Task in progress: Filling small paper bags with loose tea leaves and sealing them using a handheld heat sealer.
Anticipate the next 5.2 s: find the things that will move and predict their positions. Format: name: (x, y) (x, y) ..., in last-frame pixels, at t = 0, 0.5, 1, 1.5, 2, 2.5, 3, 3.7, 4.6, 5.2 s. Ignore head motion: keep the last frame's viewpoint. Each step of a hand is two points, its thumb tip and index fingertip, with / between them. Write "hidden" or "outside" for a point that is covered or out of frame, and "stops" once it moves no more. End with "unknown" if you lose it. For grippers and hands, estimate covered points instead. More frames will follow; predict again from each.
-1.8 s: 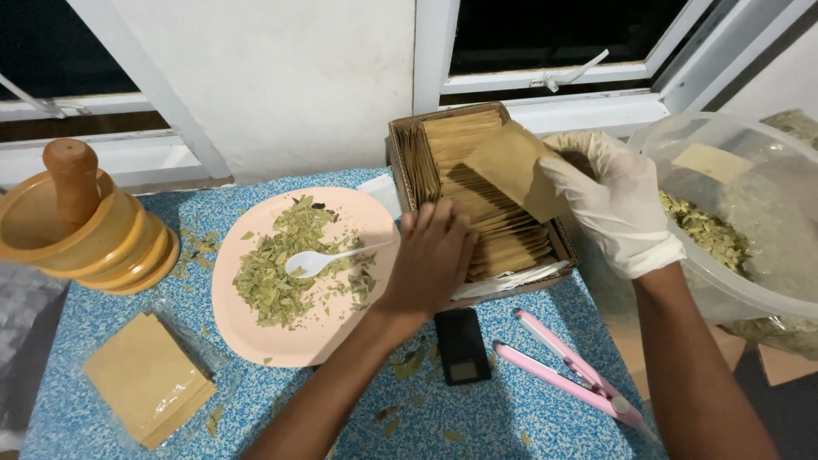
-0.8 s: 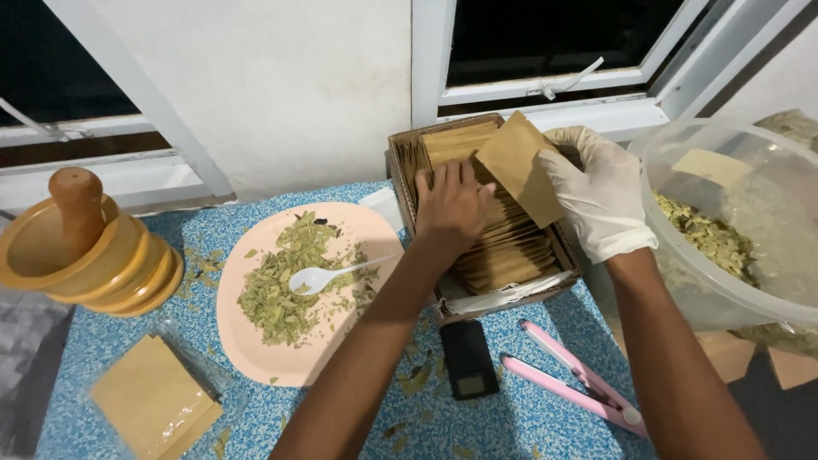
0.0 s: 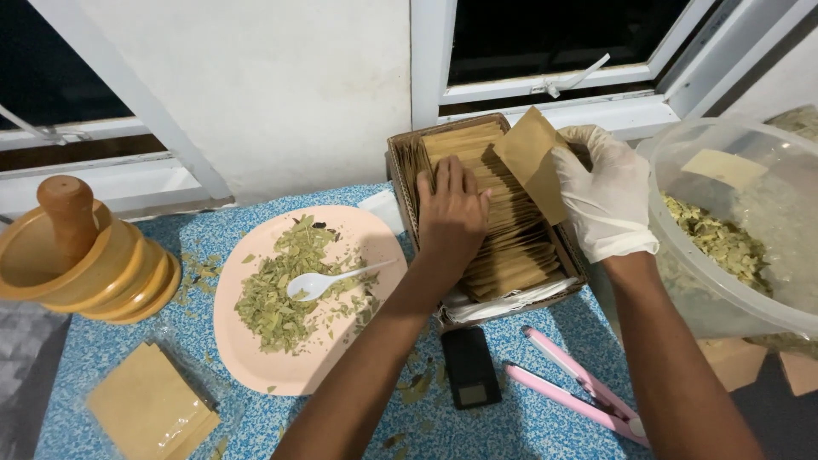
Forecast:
brown paper bag: (536, 162) (537, 163) (537, 165) (537, 160) (488, 123) (466, 140) (452, 147) (452, 140) hidden hidden
left hand: (490, 193)/(467, 176) (488, 192)/(465, 175) (488, 192)/(469, 176) (489, 194)/(472, 178) (487, 192)/(472, 173) (492, 192)/(473, 170) (488, 193)/(469, 172) (460, 181)/(458, 151) (472, 185)/(458, 150) (473, 185)/(461, 156)
right hand: (555, 151)/(557, 137) (559, 153)/(558, 139) (556, 150)/(555, 139) (559, 148)/(559, 137) (516, 116)/(510, 110) (479, 130)/(480, 125) (474, 137)/(474, 135) (469, 166)/(466, 139) (470, 178)/(471, 148) (469, 177)/(471, 147)

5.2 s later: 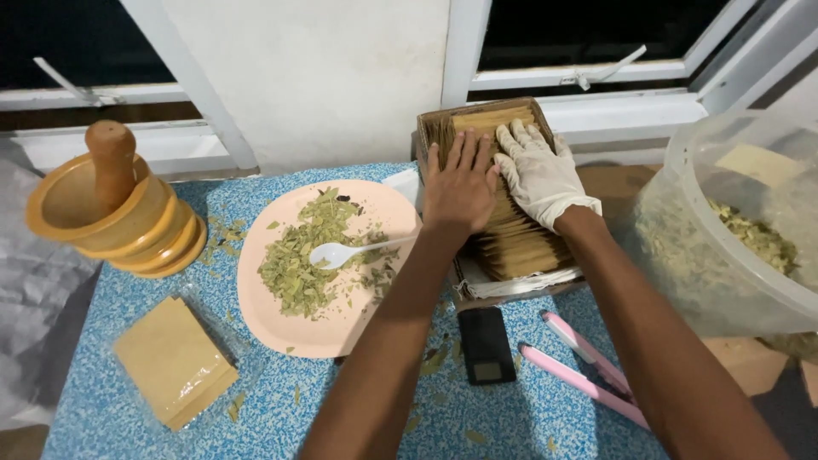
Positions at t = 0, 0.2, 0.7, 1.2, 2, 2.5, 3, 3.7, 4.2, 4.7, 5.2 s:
left hand: (497, 166)/(487, 137) (497, 164)/(488, 134) (525, 230)/(531, 197) (516, 266)/(517, 246) (505, 241)/(519, 221) (515, 245)/(509, 242) (511, 246)/(507, 243) (516, 248)/(521, 252) (508, 240)/(524, 240) (507, 246)/(527, 238) (500, 248)/(528, 238)
right hand: (494, 158)/(497, 130) (494, 155)/(499, 127) (524, 216)/(521, 197) (536, 269)/(539, 258) (538, 260)/(533, 252) (543, 269)/(530, 255) (540, 262)/(525, 245) (549, 267)/(552, 258) (553, 273)/(555, 268) (558, 276)/(547, 263) (558, 275)/(564, 272)

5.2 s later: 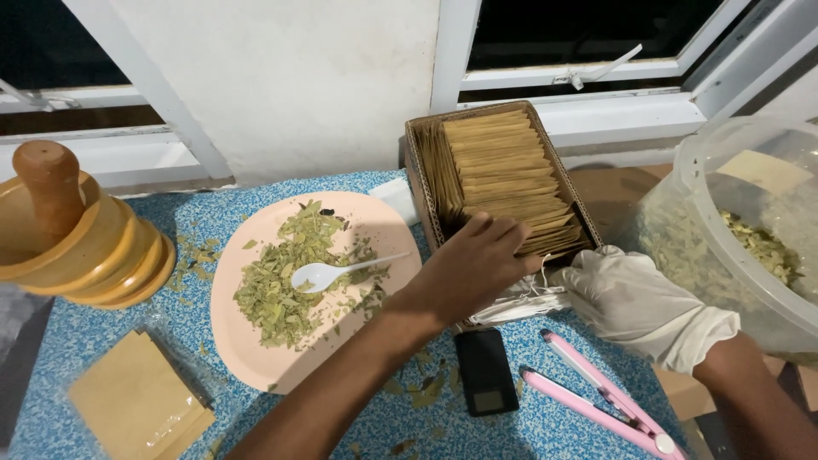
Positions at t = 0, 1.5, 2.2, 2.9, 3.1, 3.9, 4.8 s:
white tea bag with string: (533, 287) (435, 310) (368, 365) (359, 364) (360, 370) stops
left hand: (499, 266)/(529, 255) (429, 306)/(420, 275) (361, 363)/(356, 361) (356, 357)/(355, 355) (357, 362)/(354, 359) (359, 359)/(350, 356) (367, 370)/(357, 353)
right hand: (560, 292)/(566, 287) (429, 297)/(421, 285) (385, 362)/(381, 350) (383, 355)/(383, 352) (379, 357)/(376, 355) (375, 369)/(363, 363) (378, 376)/(371, 367)

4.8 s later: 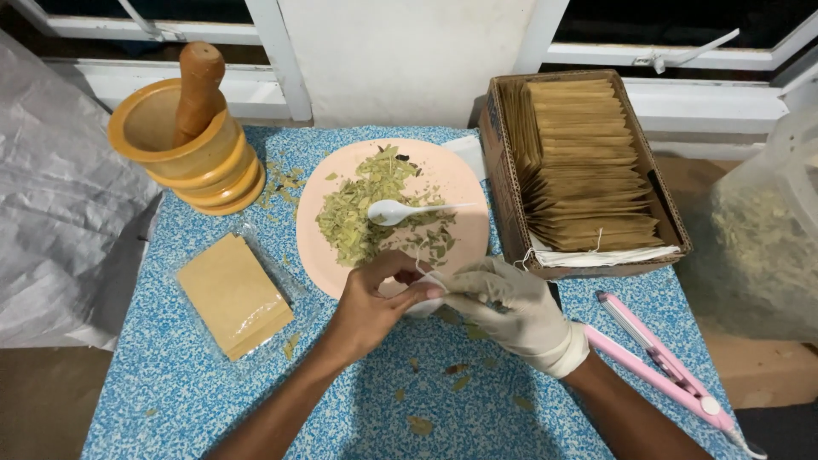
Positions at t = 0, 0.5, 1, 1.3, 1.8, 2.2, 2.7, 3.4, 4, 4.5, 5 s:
white tea bag with string: (428, 293) (431, 287) (432, 288) (437, 287) (450, 286) (447, 297) (447, 307) (457, 296) (467, 295) (463, 315) (460, 314)
left hand: (437, 291)/(427, 277) (431, 276)/(430, 275) (433, 284)/(435, 274) (429, 283)/(434, 280) (433, 286)/(434, 287) (435, 281)/(443, 261) (436, 293)/(441, 290) (432, 290)/(441, 287) (428, 291)/(413, 294) (445, 304)/(448, 301) (440, 305)/(442, 305)
right hand: (448, 295)/(445, 284) (440, 294)/(441, 283) (451, 295)/(451, 285) (443, 298)/(443, 289) (456, 292)/(456, 279) (452, 294)/(452, 285) (443, 301)/(441, 294) (469, 294)/(465, 269) (456, 299)/(462, 282) (458, 304)/(456, 297) (463, 304)/(460, 287)

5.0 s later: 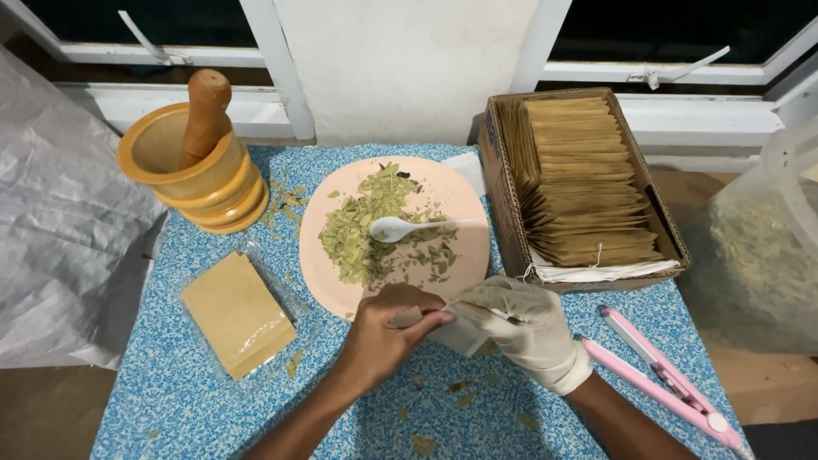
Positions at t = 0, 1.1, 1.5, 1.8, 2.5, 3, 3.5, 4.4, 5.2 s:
white tea bag with string: (461, 330) (460, 320) (459, 307) (460, 310) (463, 311) (455, 308) (443, 304) (445, 313) (443, 314)
pink handheld heat sealer: (657, 376) (657, 376) (657, 376) (642, 364) (638, 370) (524, 321) (470, 295) (476, 311) (477, 311)
left hand: (442, 321)/(443, 321) (443, 317)/(445, 312) (434, 310)/(435, 301) (440, 312)/(440, 301) (439, 310)/(440, 301) (434, 309)/(433, 297) (426, 307)/(426, 295) (431, 313)/(437, 308) (433, 313)/(436, 305)
right hand: (464, 320)/(461, 303) (457, 316)/(454, 308) (515, 350)/(517, 300) (615, 384)/(653, 310) (615, 392)/(621, 327) (499, 354)/(511, 288) (447, 327)/(451, 262) (455, 327)/(450, 298) (456, 326)/(497, 321)

